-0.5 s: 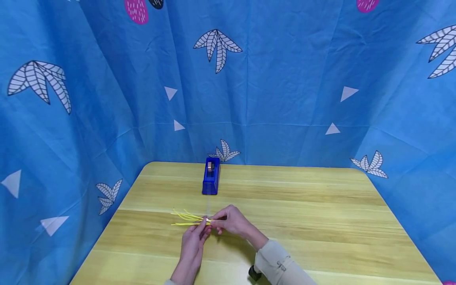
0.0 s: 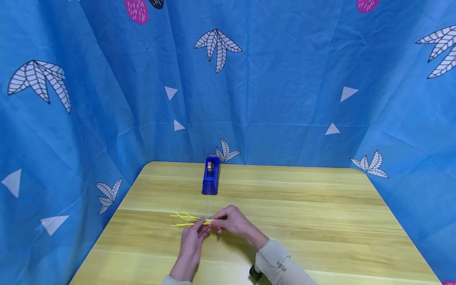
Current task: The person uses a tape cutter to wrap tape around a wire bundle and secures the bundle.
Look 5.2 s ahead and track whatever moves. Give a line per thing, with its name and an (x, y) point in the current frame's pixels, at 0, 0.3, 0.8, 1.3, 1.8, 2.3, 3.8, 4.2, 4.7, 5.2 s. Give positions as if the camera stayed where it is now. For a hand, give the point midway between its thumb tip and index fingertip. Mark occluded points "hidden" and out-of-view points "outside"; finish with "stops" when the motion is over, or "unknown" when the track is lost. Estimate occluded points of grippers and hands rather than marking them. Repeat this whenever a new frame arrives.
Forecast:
right hand: (213, 221) (213, 220) (217, 219) stops

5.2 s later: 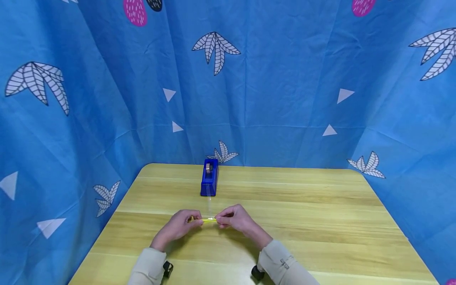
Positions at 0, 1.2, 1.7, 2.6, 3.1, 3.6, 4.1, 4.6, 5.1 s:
yellow wire bundle: (207, 220) (208, 219) (209, 219) (210, 216) (211, 217) (212, 215) stops

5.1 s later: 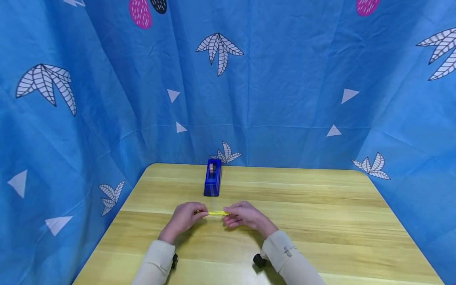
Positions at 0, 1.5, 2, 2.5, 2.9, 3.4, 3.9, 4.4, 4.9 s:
right hand: (225, 211) (234, 192) (227, 204) (227, 206) (226, 206) (228, 199) (225, 206) (226, 204) (227, 202)

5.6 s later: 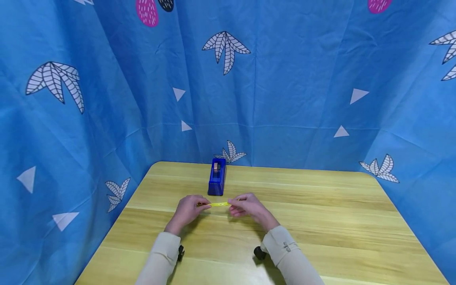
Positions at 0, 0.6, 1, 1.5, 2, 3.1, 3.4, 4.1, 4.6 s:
right hand: (230, 202) (231, 202) (232, 201) (230, 195) (229, 200) (226, 194) (225, 197) (225, 196) (226, 191)

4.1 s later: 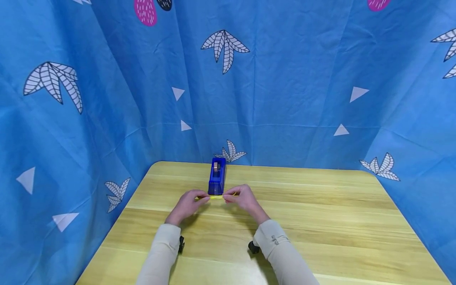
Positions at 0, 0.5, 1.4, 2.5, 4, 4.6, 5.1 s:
left hand: (212, 198) (210, 197) (212, 196) (209, 194) (211, 191) (213, 188) (218, 186)

